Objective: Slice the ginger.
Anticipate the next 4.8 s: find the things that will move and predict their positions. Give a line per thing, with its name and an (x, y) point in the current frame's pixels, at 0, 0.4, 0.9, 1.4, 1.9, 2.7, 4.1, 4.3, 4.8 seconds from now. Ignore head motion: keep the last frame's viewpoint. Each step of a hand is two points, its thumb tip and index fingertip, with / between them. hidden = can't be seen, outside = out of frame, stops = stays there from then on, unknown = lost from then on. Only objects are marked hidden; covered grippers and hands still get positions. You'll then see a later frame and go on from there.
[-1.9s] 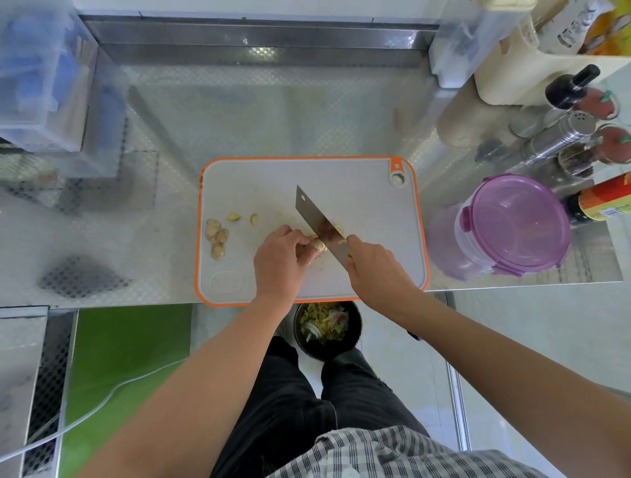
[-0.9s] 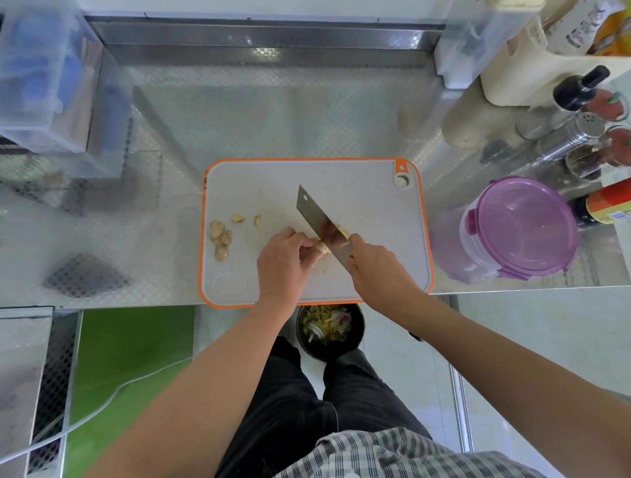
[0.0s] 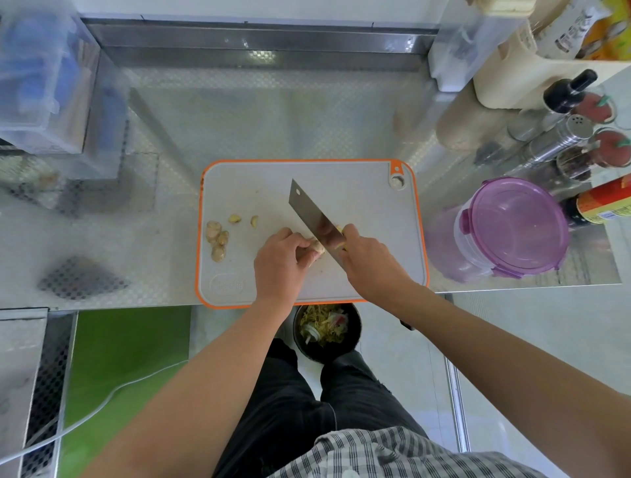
steel cleaver with black handle: (315, 219) (312, 218) (313, 205) (314, 220) (317, 224) (332, 196) (309, 230) (308, 232) (297, 230)
large piece of ginger root: (314, 246) (313, 245) (309, 252) (312, 250) (312, 250) (311, 250) (300, 254) stops
left hand: (315, 250)/(305, 248) (315, 252)/(305, 248) (317, 258)/(307, 249) (310, 259)/(305, 250) (311, 259)/(305, 250) (312, 258)/(308, 244) (295, 263)/(295, 251) stops
right hand: (348, 251)/(349, 247) (346, 250)/(343, 245) (334, 236)/(339, 232) (343, 246)/(344, 244) (346, 253)/(345, 245) (350, 226)/(353, 230) (336, 257)/(337, 253) (338, 260)/(336, 253) (341, 266)/(327, 252)

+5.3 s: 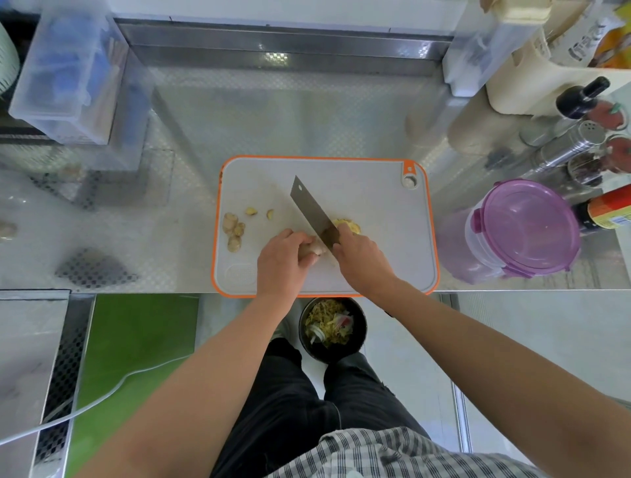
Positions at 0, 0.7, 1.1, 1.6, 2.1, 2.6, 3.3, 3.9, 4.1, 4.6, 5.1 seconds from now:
steel cleaver with black handle: (314, 212) (317, 223) (305, 215) (315, 214) (315, 222) (307, 216) (333, 208) (342, 212) (339, 211) (339, 216) (337, 222)
large piece of ginger root: (313, 247) (313, 247) (313, 247) (311, 249) (310, 249) (308, 246) (309, 251) (330, 244) stops
pile of small ginger slices: (347, 228) (347, 228) (347, 228) (347, 228) (347, 228) (347, 228) (368, 218) (381, 213) stops
left hand: (314, 254)/(311, 243) (315, 254)/(307, 245) (314, 254)/(307, 246) (315, 255)/(307, 248) (316, 256)/(306, 248) (314, 252)/(305, 247) (311, 262)/(305, 242) (330, 255)/(325, 240) stops
right hand: (337, 243)/(340, 238) (351, 255)/(345, 246) (341, 252)/(332, 240) (338, 245)/(343, 242) (346, 253)/(342, 240) (344, 249)/(335, 239) (352, 238)/(355, 227) (364, 244)/(369, 246) (364, 242)/(368, 242) (374, 247)/(370, 244) (378, 256)/(367, 247)

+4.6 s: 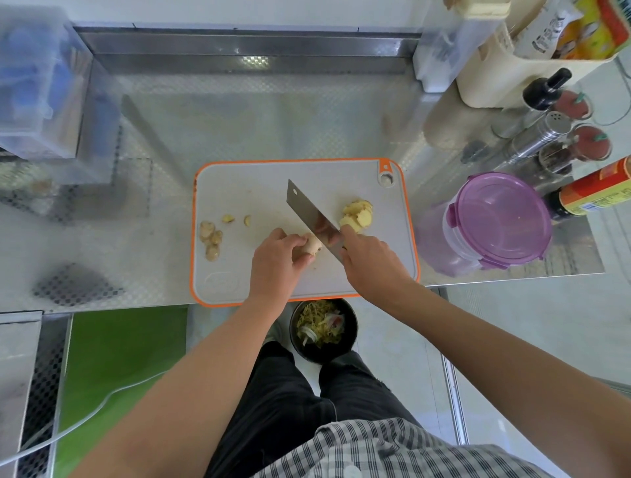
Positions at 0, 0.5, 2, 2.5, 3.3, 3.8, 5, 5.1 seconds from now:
steel cleaver with black handle: (314, 219) (313, 225) (309, 211) (315, 211) (301, 216) (309, 216) (306, 223) (302, 220)
right hand: (351, 248)/(347, 245) (356, 257)/(344, 248) (342, 241)/(342, 239) (347, 242)/(348, 239) (336, 251)/(332, 246) (343, 244)/(341, 241) (353, 258)/(337, 244) (349, 254)/(334, 239)

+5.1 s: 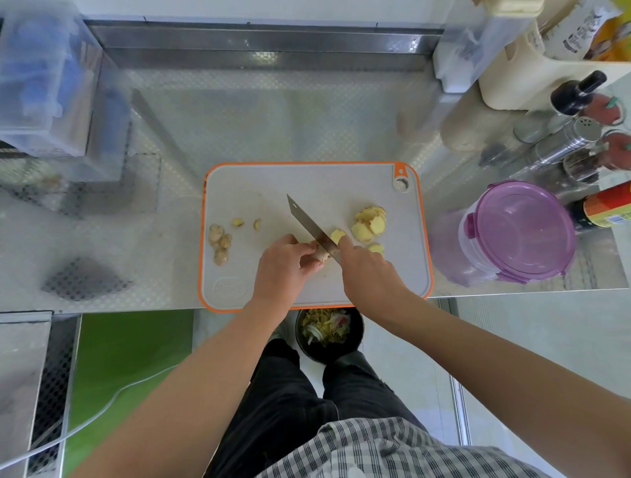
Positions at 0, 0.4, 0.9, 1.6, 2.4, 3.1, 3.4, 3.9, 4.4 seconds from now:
steel cleaver with black handle: (314, 228) (320, 234) (308, 219) (325, 234) (307, 225) (320, 231) (319, 233) (308, 227) (317, 231)
right hand: (362, 265)/(346, 249) (365, 271)/(351, 261) (337, 254)/(338, 250) (364, 267)/(358, 259) (346, 262)/(338, 252) (360, 262)/(353, 255) (362, 266)/(353, 256) (351, 264)/(342, 256) (357, 263)/(351, 256)

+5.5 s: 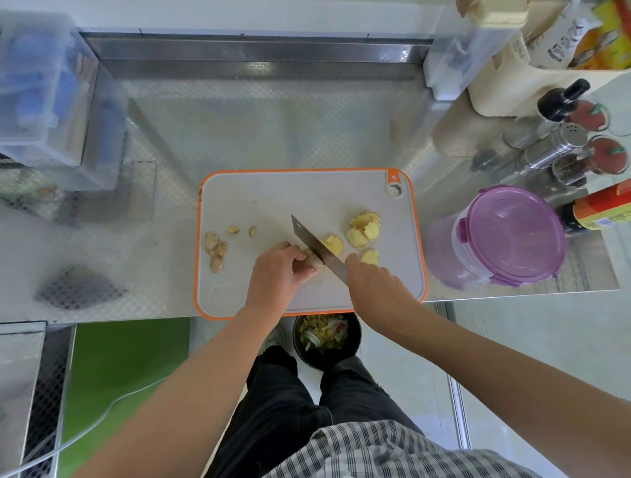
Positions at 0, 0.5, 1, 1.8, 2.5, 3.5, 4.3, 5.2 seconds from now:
steel cleaver with black handle: (318, 248) (303, 229) (311, 237) (305, 229) (304, 239) (297, 231) (308, 240) (303, 227)
right hand: (365, 280)/(353, 274) (335, 263)/(334, 258) (351, 270)/(344, 261) (330, 258)/(337, 256) (355, 275)/(340, 264) (330, 263)/(331, 260) (348, 272)/(342, 267) (328, 259)/(333, 258)

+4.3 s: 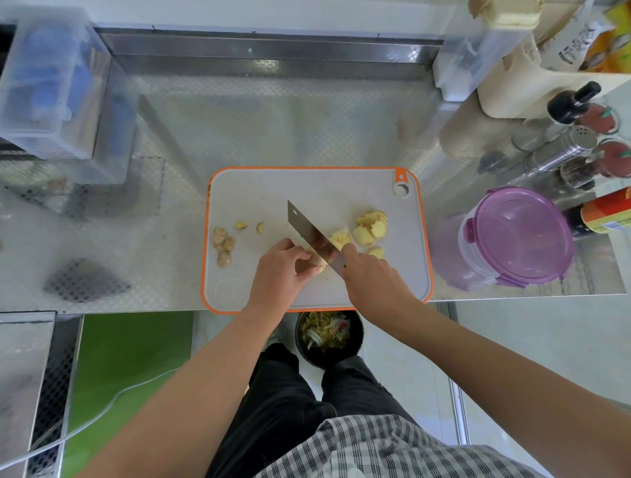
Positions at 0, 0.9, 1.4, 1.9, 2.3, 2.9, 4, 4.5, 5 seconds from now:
steel cleaver with black handle: (315, 237) (310, 224) (314, 231) (313, 240) (300, 230) (310, 236) (313, 241) (303, 235) (311, 246)
right hand: (355, 269)/(349, 264) (335, 256)/(340, 255) (355, 265)/(350, 261) (365, 277)/(349, 268) (342, 265)/(329, 257) (350, 266)/(345, 262) (355, 272)/(349, 268) (346, 269)/(337, 264) (357, 280)/(344, 271)

